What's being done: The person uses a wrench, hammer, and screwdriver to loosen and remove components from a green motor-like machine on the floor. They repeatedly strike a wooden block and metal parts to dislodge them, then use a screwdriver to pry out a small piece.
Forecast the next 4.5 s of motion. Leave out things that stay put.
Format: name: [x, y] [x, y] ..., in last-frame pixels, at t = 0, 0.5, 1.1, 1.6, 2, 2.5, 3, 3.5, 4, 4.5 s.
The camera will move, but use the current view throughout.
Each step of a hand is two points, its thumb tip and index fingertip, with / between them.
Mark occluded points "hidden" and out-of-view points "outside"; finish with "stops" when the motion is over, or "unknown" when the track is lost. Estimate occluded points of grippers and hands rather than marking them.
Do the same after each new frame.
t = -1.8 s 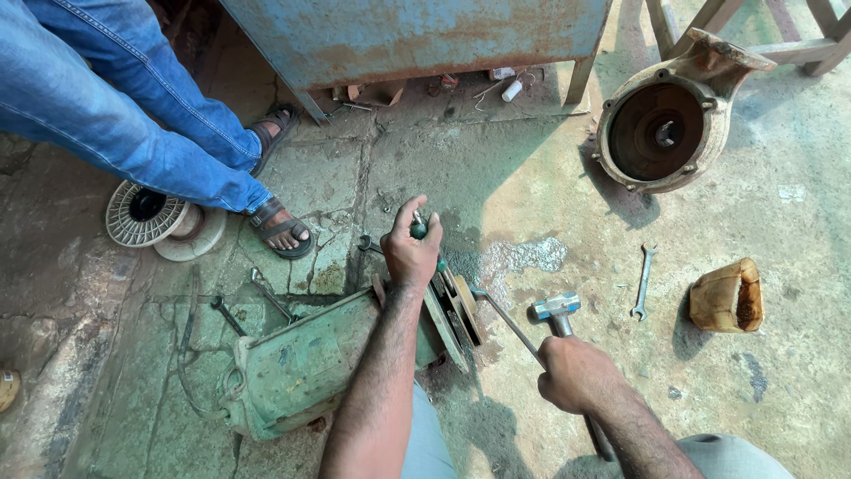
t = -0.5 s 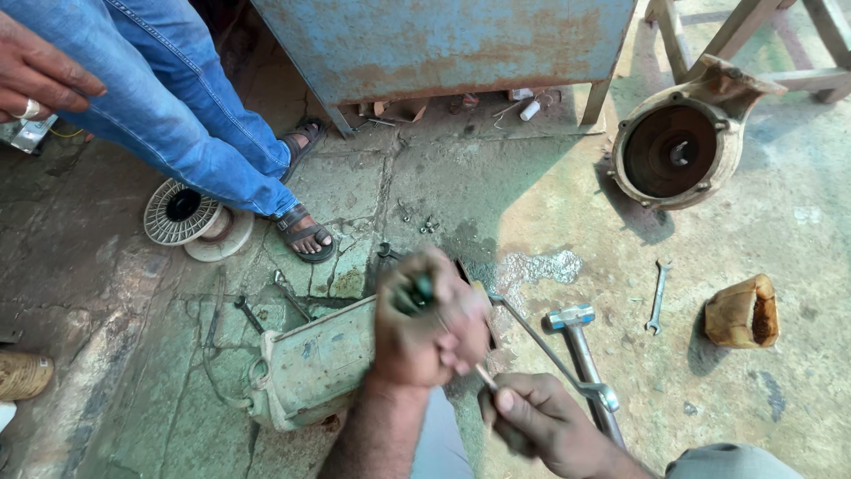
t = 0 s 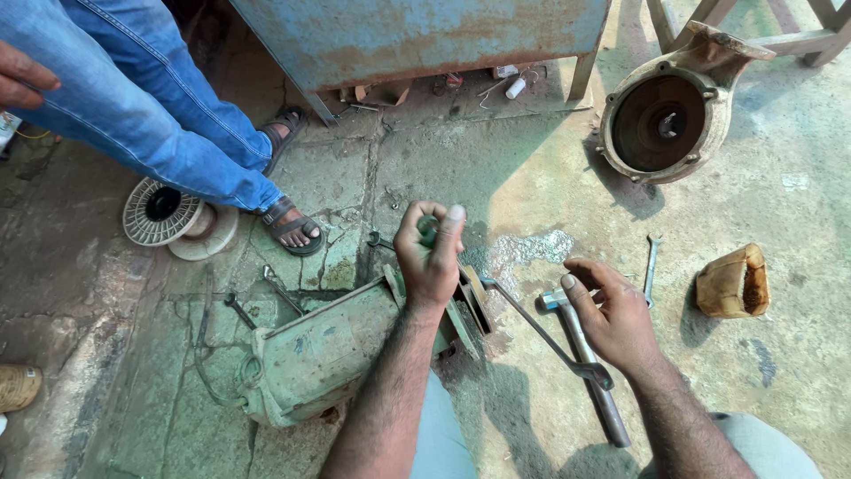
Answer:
pair of green-handled screwdrivers: [429, 233] [423, 221] [425, 220] [427, 216] [465, 292] [449, 258] [446, 265] [448, 260] [447, 254] [456, 269]
left hand: [449, 205]/[446, 219] [403, 186]/[418, 198] [428, 198]/[431, 210] [430, 195]/[433, 213] [478, 279]/[475, 292] [452, 237]/[453, 255] [468, 255]/[463, 254] [464, 246]/[460, 267] [465, 242]/[462, 252] [473, 248]/[474, 262]
right hand: [567, 284]/[565, 266] [562, 290]/[564, 273] [534, 345]/[543, 311] [546, 357]/[544, 346] [559, 368]/[556, 359] [561, 365]/[553, 342] [533, 369]/[552, 322] [536, 376]/[560, 320] [538, 365]/[565, 305] [541, 383]/[576, 330]

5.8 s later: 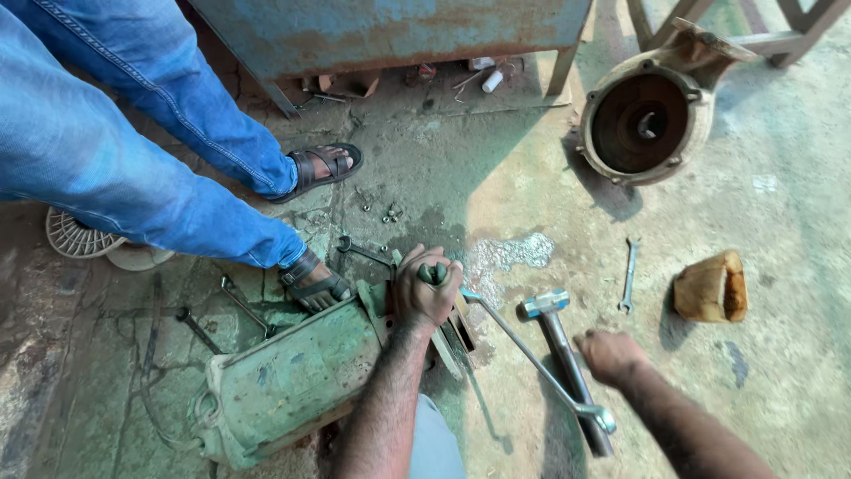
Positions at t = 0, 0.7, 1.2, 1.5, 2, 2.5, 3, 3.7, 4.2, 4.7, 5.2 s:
metal-handled hammer with blue head: [564, 355] [579, 320] [576, 294] [525, 328] [535, 316] [529, 326] [643, 273] [657, 297] [700, 317] [622, 440] [526, 467]
pair of green-handled screwdrivers: [432, 275] [424, 287] [419, 287] [416, 286] [415, 285] [417, 284] [431, 285] [437, 277] [438, 279] [438, 281] [448, 273]
right hand: [582, 346]/[573, 331] [575, 347]/[544, 338] [532, 321]/[539, 310] [480, 359]/[483, 330] [494, 354]/[497, 333] [502, 356]/[500, 334] [657, 321]/[665, 310] [682, 315]/[678, 304] [700, 377]/[722, 359] outside/[599, 471] outside/[581, 447]

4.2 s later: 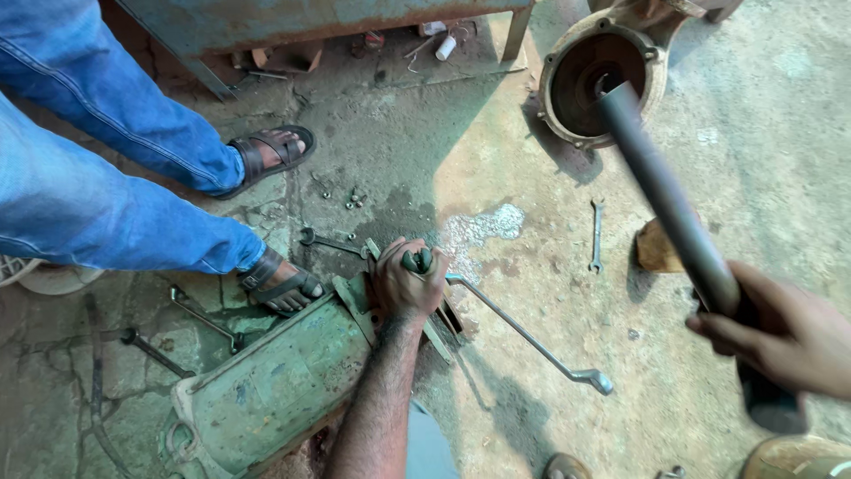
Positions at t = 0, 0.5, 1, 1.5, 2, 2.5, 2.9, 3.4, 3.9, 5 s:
long offset ring wrench: [527, 337] [527, 337] [527, 337] [527, 337] [527, 337] [527, 337] [527, 337] [527, 337] [518, 267] [528, 324]
metal-handled hammer with blue head: [711, 279] [626, 402] [558, 444] outside outside outside [569, 432] [600, 393] stops
pair of green-handled screwdrivers: [416, 262] [416, 264] [425, 255] [449, 249] [455, 256] [453, 256] [436, 262] [412, 275] [410, 279] [408, 263]
left hand: [435, 248]/[426, 254] [435, 251]/[428, 259] [443, 241]/[437, 259] [464, 234]/[450, 249] [473, 237]/[460, 246] [472, 240]/[452, 248] [455, 242]/[445, 256] [436, 259]/[427, 267] [434, 262]/[426, 270] [432, 252]/[424, 266]
right hand: [680, 328]/[697, 308] [593, 436]/[588, 424] [540, 454]/[574, 408] outside [522, 442]/[506, 457] [624, 468]/[602, 469] [557, 397]/[584, 420] [529, 281]/[533, 267] [510, 265]/[502, 257] [497, 319]/[496, 313]

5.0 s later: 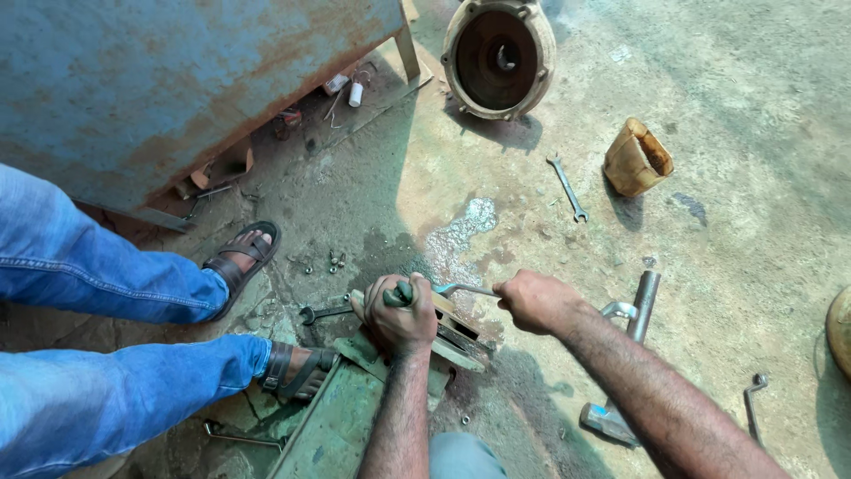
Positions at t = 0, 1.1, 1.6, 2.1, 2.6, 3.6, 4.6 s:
long offset ring wrench: [529, 298] [531, 303] [512, 328] stops
metal-handled hammer with blue head: [629, 357] [629, 357] [626, 378] [665, 414] [606, 411] [578, 449] [625, 456]
pair of green-handled screwdrivers: [398, 295] [402, 294] [412, 282] [423, 275] [428, 272] [449, 274] [449, 311]
left hand: [414, 275]/[414, 291] [419, 270]/[417, 284] [424, 258]/[422, 275] [437, 245]/[429, 268] [441, 243]/[433, 256] [455, 241]/[444, 256] [452, 261]/[432, 266]
right hand: [508, 308]/[505, 303] [512, 309]/[499, 296] [596, 380]/[633, 368] [632, 402]/[651, 409] [590, 424]/[629, 378] [569, 460]/[584, 444] [604, 399]/[611, 419]

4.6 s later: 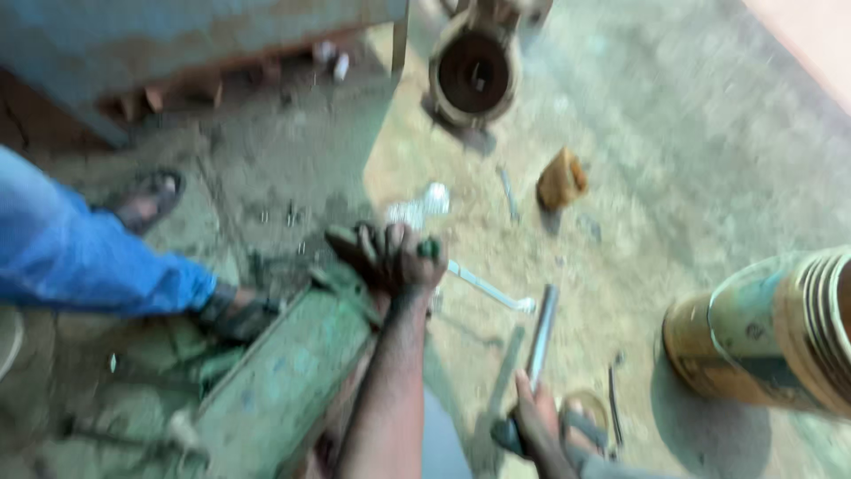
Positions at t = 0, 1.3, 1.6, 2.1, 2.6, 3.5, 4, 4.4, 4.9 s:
long offset ring wrench: [484, 286] [484, 286] [484, 286] [484, 286] [498, 216] [478, 241] [464, 250] [484, 218] [484, 218]
metal-handled hammer with blue head: [533, 379] [546, 349] [556, 295] [545, 200] stops
pair of green-handled screwdrivers: [427, 249] [399, 223] [393, 227] [382, 240] [382, 250] [386, 246] [383, 253] stops
left hand: [438, 208]/[419, 211] [419, 200]/[406, 214] [408, 203]/[399, 216] [397, 221]/[391, 231] [394, 231]/[387, 239] [397, 226]/[389, 235] [396, 236]/[386, 244] stops
right hand: [518, 350]/[518, 369] [517, 336]/[529, 358] [530, 308]/[552, 311] [444, 262]/[420, 236] [443, 236]/[417, 216] [430, 258]/[398, 238] [442, 260]/[432, 215] [401, 238]/[405, 247] [383, 242]/[379, 247]

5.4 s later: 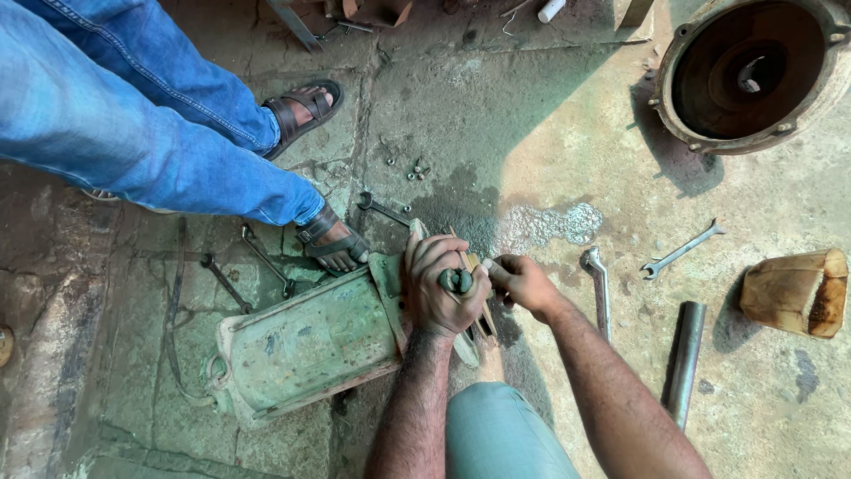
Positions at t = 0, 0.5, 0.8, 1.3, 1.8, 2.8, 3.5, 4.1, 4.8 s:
long offset ring wrench: [602, 317] [602, 317] [616, 338] [577, 364] [552, 265] [581, 322] [538, 349] [585, 298] [529, 330]
right hand: [480, 262]/[475, 267] [544, 260]/[572, 248] [605, 289]/[625, 241] [533, 306]/[522, 275] [501, 279]/[496, 281] [510, 280]/[500, 268] [500, 299]/[491, 260] [511, 271]/[503, 272] [507, 288]/[503, 254]

